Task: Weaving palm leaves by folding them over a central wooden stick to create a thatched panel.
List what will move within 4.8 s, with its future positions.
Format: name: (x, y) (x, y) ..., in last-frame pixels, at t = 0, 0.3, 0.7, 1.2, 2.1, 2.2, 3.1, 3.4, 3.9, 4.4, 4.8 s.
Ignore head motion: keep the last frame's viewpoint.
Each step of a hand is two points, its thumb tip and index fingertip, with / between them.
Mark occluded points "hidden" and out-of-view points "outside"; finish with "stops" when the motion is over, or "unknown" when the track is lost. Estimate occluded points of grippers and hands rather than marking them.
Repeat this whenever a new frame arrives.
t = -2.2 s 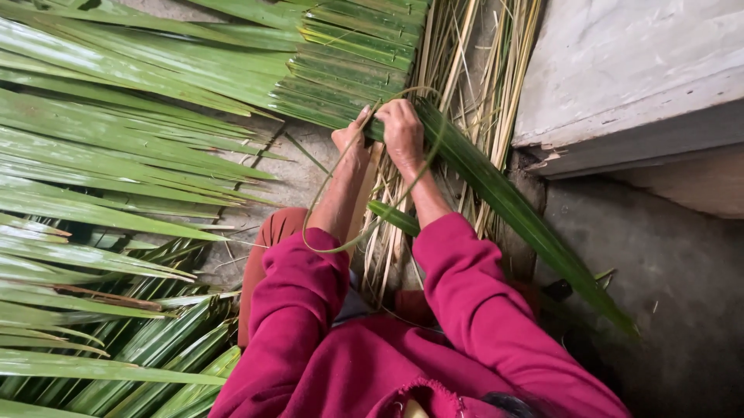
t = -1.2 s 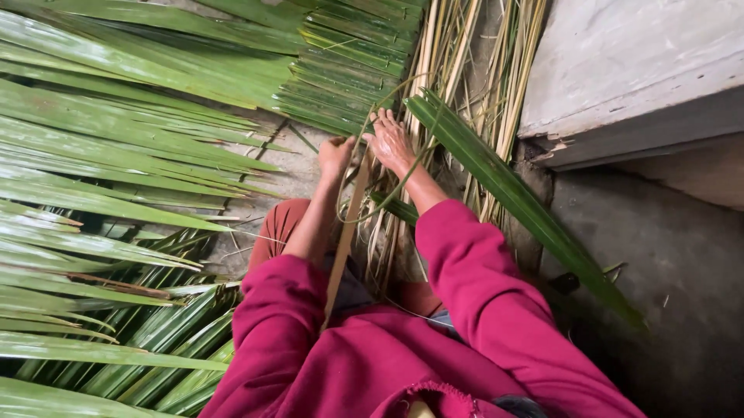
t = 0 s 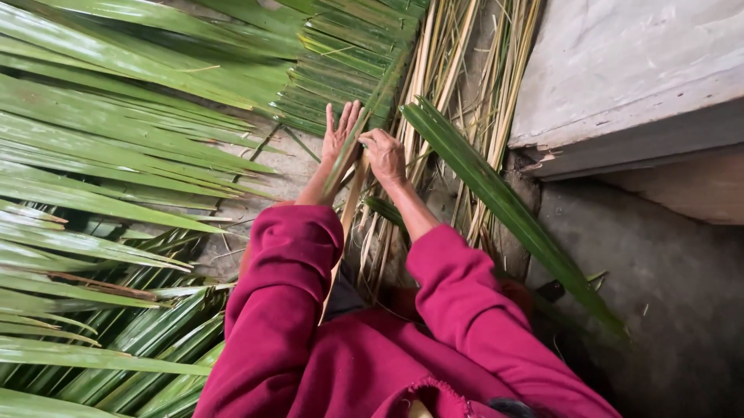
thin green stitching strip: (360, 122) (369, 112) (384, 113) (399, 126) (386, 89) (386, 87) (377, 98) (374, 109) (365, 103) (357, 93) (362, 108)
right hand: (361, 139)/(361, 140) (370, 134)/(371, 140) (388, 115)/(386, 126) (426, 92)/(444, 77) (387, 83)/(374, 83) (376, 85)/(374, 84) (375, 92)/(373, 93) (389, 116)/(386, 107) (363, 138)/(365, 137) (355, 148)/(362, 135) (354, 142)/(363, 145)

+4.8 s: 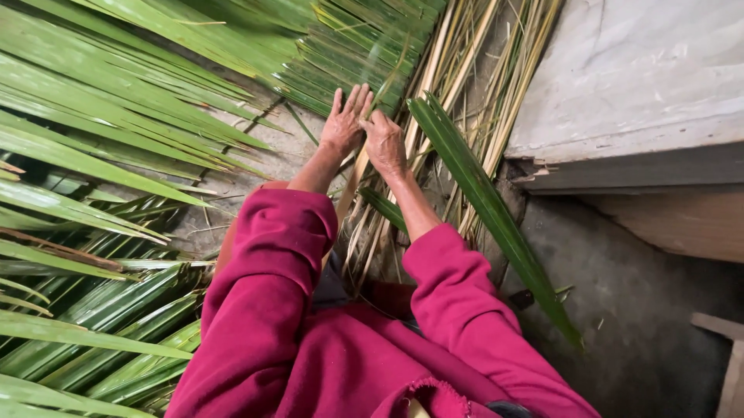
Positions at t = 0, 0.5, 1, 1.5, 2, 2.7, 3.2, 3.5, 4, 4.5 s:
thin green stitching strip: (374, 87) (382, 82) (387, 79) (392, 76) (393, 78) (388, 73) (379, 68) (392, 73) stops

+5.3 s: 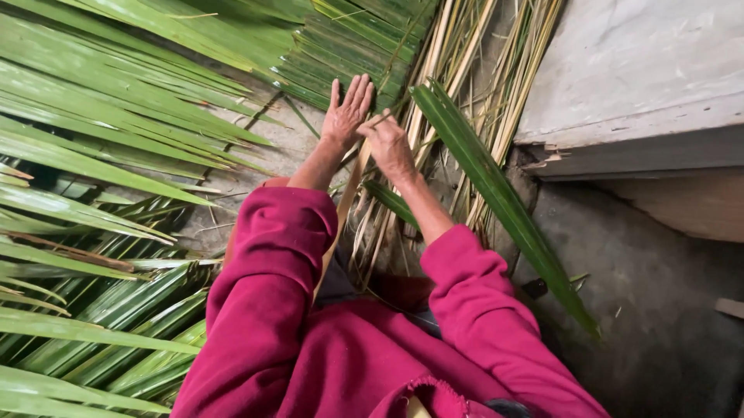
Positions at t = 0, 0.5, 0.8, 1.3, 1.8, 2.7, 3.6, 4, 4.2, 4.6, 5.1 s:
long green palm leaves: (500, 200) (500, 200) (500, 200) (500, 200) (500, 200) (500, 200) (500, 200) (500, 200) (500, 200) (500, 210) (507, 222)
thin green stitching strip: (386, 79) (386, 75) (387, 72) (395, 61) (382, 74) (371, 92) (363, 95) (393, 102) stops
thatched palm panel on wooden stick: (355, 50) (355, 50) (355, 50) (355, 50) (355, 50) (355, 50) (355, 50) (355, 50) (355, 50) (355, 50) (365, 78)
left hand: (363, 122)/(370, 84) (363, 115)/(370, 83) (360, 114)/(369, 82) (367, 114)/(372, 81) (368, 113)/(372, 81) (351, 114)/(376, 87) (357, 119)/(376, 89) (355, 120)/(375, 90) (363, 118)/(368, 91) (380, 141)/(380, 126) (374, 169)/(382, 153)
right hand: (364, 129)/(365, 130) (368, 120)/(366, 126) (374, 117)/(371, 120) (370, 115)/(371, 118) (370, 112)/(375, 125) (357, 149)/(363, 159) (357, 152)/(360, 165) (366, 165)/(371, 145) (437, 159)/(459, 132) (457, 177)/(472, 155) (460, 185)/(478, 165)

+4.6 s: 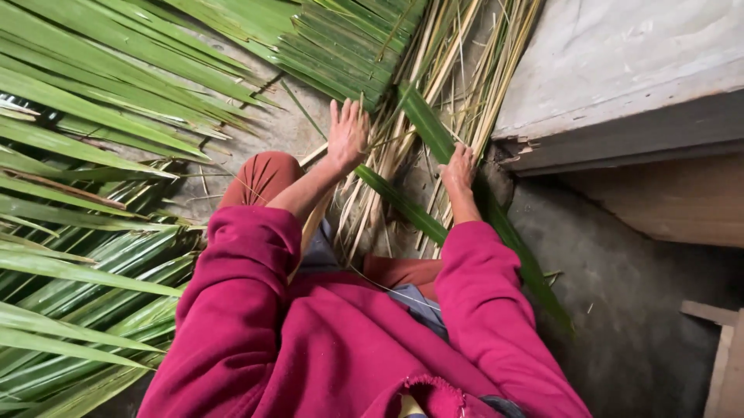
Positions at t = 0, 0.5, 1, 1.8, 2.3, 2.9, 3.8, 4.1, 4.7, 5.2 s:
long green palm leaves: (479, 195) (485, 203) (483, 201) (483, 200) (480, 197) (480, 195) (468, 201) (479, 196) (513, 188) (492, 171)
thatched palm panel on wooden stick: (349, 44) (346, 55) (342, 54) (342, 58) (340, 58) (348, 50) stops
left hand: (363, 127)/(363, 111) (357, 155)/(365, 139) (356, 155)/(362, 143) (358, 154)/(363, 144) (362, 151)/(365, 144) (393, 129)/(384, 138) (410, 135)/(407, 133) (405, 135)/(402, 136) (392, 127)/(387, 132) (365, 117)/(360, 128)
right hand: (440, 167)/(455, 144) (442, 174)/(460, 154) (443, 177)/(458, 165) (431, 172)/(445, 156) (434, 180)/(446, 161) (432, 180)/(445, 158) (445, 173)/(450, 148) (446, 176)/(451, 148) (442, 168)/(440, 146) (417, 153)/(413, 128)

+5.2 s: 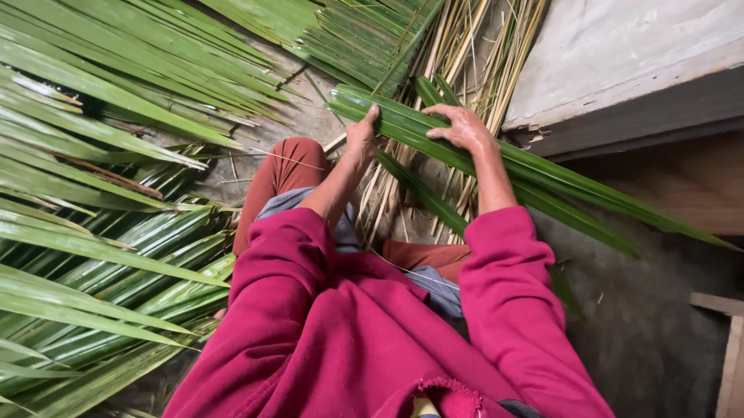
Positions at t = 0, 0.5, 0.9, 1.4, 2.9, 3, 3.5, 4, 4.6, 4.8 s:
long green palm leaves: (506, 160) (426, 132) (425, 136) (422, 142) (428, 142) (430, 141) (434, 134) (435, 129) (434, 122) (434, 115)
thatched palm panel on wooden stick: (370, 37) (370, 37) (370, 37) (370, 37) (370, 37) (370, 37) outside outside outside (389, 0)
left hand: (376, 105)/(371, 116) (324, 86)/(316, 94) (325, 84)/(317, 92) (327, 82)/(321, 91) (373, 104)/(362, 118) (377, 99)/(364, 114) (377, 91)/(369, 105) (380, 89)/(376, 97) (388, 84)/(379, 94) (392, 75)/(382, 92)
right hand: (428, 141)/(426, 115) (400, 124)/(398, 103) (403, 123)/(405, 113) (391, 118)/(407, 122) (389, 103)/(403, 112) (392, 99)/(406, 107) (389, 92)/(408, 102) (396, 86)/(413, 97) (401, 82)/(412, 87) (403, 72)/(411, 77)

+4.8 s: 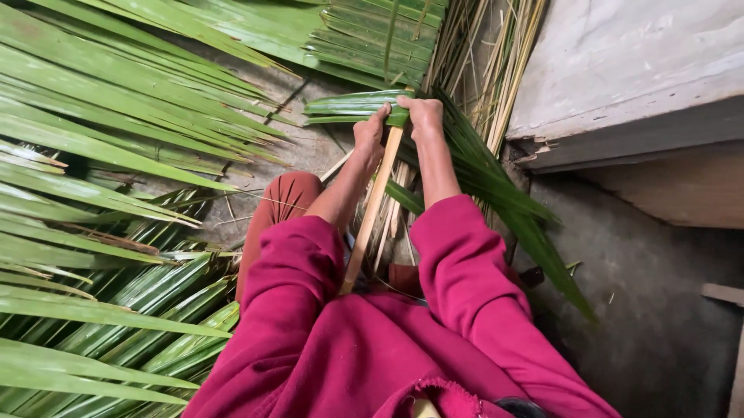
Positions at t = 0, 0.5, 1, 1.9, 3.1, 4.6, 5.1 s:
long green palm leaves: (432, 137) (360, 114) (281, 78) (262, 134) (260, 132) (253, 98) (252, 99)
left hand: (388, 103)/(378, 118) (382, 105)/(369, 114) (347, 84)/(329, 104) (325, 108)/(317, 132) (322, 111)/(318, 133) (329, 86)/(323, 103) (329, 84)/(324, 104)
right hand: (398, 99)/(407, 101) (390, 103)/(401, 110) (400, 115)/(405, 124) (404, 112)/(402, 112) (392, 105)/(402, 100) (392, 108)/(405, 106) (392, 103)/(409, 101)

